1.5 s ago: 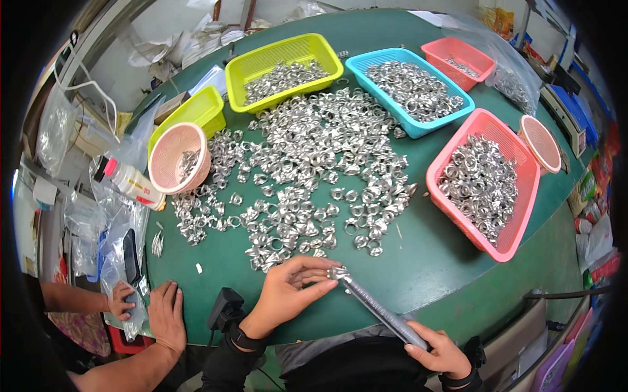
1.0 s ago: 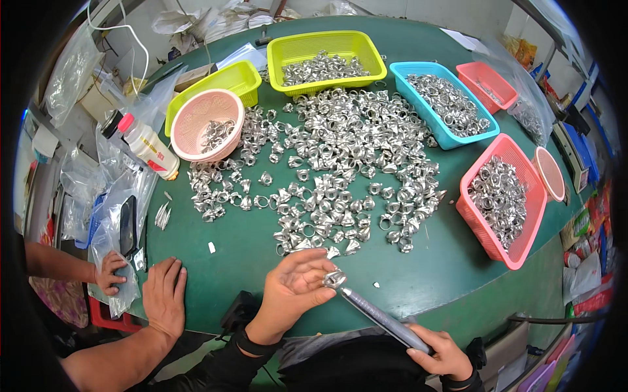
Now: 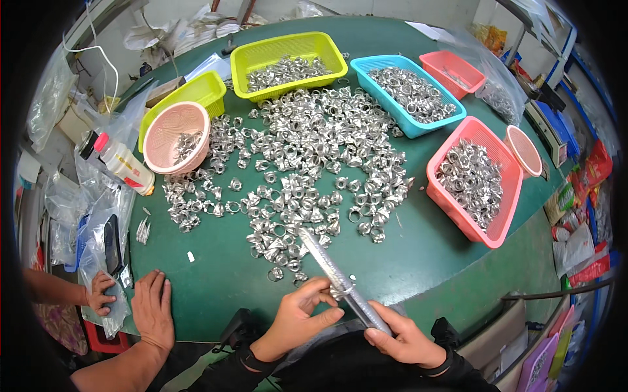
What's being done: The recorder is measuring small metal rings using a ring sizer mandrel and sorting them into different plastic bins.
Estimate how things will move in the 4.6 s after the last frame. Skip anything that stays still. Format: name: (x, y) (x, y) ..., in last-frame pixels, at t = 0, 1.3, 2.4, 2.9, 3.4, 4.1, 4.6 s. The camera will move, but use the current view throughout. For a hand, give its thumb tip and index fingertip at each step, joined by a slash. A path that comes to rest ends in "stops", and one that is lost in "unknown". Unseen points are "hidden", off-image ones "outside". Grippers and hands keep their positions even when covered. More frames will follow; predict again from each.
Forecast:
metal ring sizer mandrel: (345, 285) (408, 289) (361, 289) (364, 303) (361, 290) (359, 284) (385, 272)
silver ring: (364, 228) (364, 236) (352, 289) (340, 288) (352, 289) (361, 285) (392, 273)
left hand: (342, 313)/(338, 282) (359, 248)/(357, 239) (346, 311)/(348, 292) (335, 298)/(339, 284) (351, 305)/(349, 290) (361, 296)/(359, 285) (402, 275)/(384, 276)
right hand: (369, 333)/(362, 305) (425, 322)/(422, 301) (383, 335)/(373, 310) (387, 338)/(382, 309) (381, 335)/(370, 308) (383, 340)/(373, 312) (410, 323)/(406, 287)

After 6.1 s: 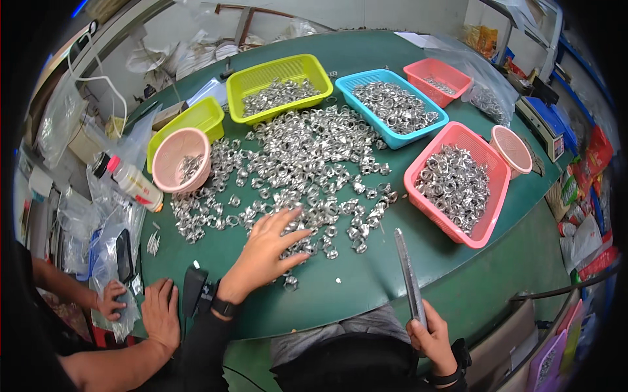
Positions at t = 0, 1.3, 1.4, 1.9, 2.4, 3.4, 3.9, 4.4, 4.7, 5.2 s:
metal ring sizer mandrel: (411, 284) (333, 310) (334, 311) (316, 300) (314, 296) (314, 298) (302, 320) (400, 282) (408, 276) (376, 293)
silver ring: hidden (275, 284) (275, 288) (304, 297) (298, 290) (298, 294) (209, 252) hidden hidden hidden
left hand: (305, 258)/(305, 240) (274, 294)/(274, 269) (272, 294)/(272, 269) (301, 308)/(300, 285) (295, 300)/(296, 281) (296, 303)/(297, 285) (218, 259)/(224, 254) (397, 121)/(384, 113) (307, 223)/(305, 206) (302, 260)/(300, 252)
right hand: (412, 325)/(413, 302) (359, 335)/(351, 309) (360, 335)/(353, 309) (342, 336)/(334, 310) (335, 336)/(327, 313) (334, 339)/(328, 316) (337, 349)/(330, 324) (408, 320)/(406, 297) (411, 313)/(408, 295) (389, 327)/(389, 308)

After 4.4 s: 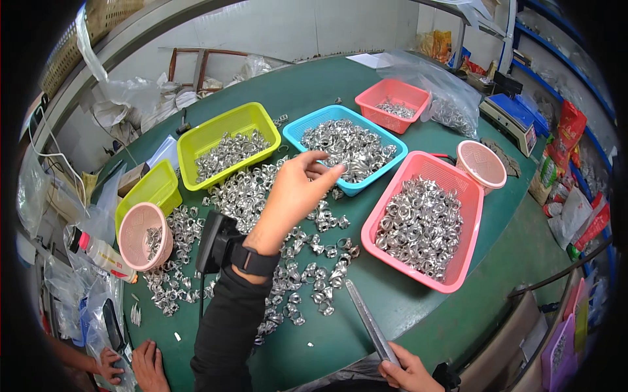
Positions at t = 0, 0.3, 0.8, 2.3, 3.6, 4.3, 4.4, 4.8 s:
metal ring sizer mandrel: (374, 328) (383, 320) (352, 342) (294, 381) (350, 346) (315, 368) (308, 359) (297, 345)
silver ring: hidden hidden (272, 316) (161, 316) hidden hidden hidden hidden
silver ring: hidden hidden hidden hidden (279, 329) (300, 370) (296, 360) (288, 347)
left hand: (337, 175)/(326, 166) (267, 291)/(263, 274) (269, 325)/(267, 317) (163, 322)/(172, 319) (282, 339)/(278, 328) (291, 373)/(284, 330) (292, 370)/(286, 328) (287, 370)/(286, 344)
right hand: (387, 364)/(384, 341) (390, 356)/(387, 337) (370, 373)/(368, 353) outside/(322, 381) (369, 376)/(367, 356) (348, 390)/(336, 370) (338, 387)/(329, 366) (322, 385)/(313, 362)

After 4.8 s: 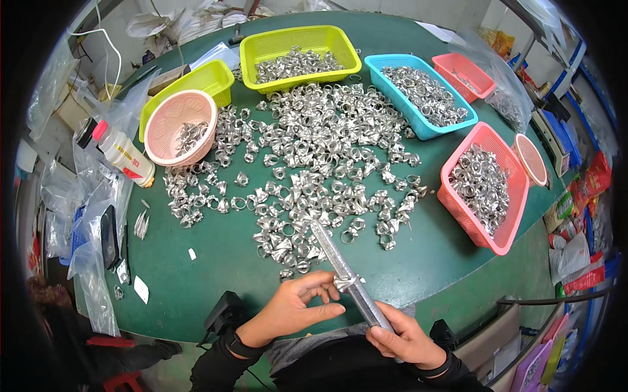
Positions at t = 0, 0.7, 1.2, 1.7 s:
metal ring sizer mandrel: (352, 282) (405, 295) (429, 280) (407, 278)
silver ring: (346, 282) (440, 141) hidden hidden
left hand: (339, 312)/(342, 279) (445, 152)/(430, 142) (359, 232)/(367, 211) (347, 270)/(348, 254)
right hand: (374, 333)/(362, 305) (419, 332)/(415, 311) (433, 318)/(429, 301) (416, 320)/(414, 299)

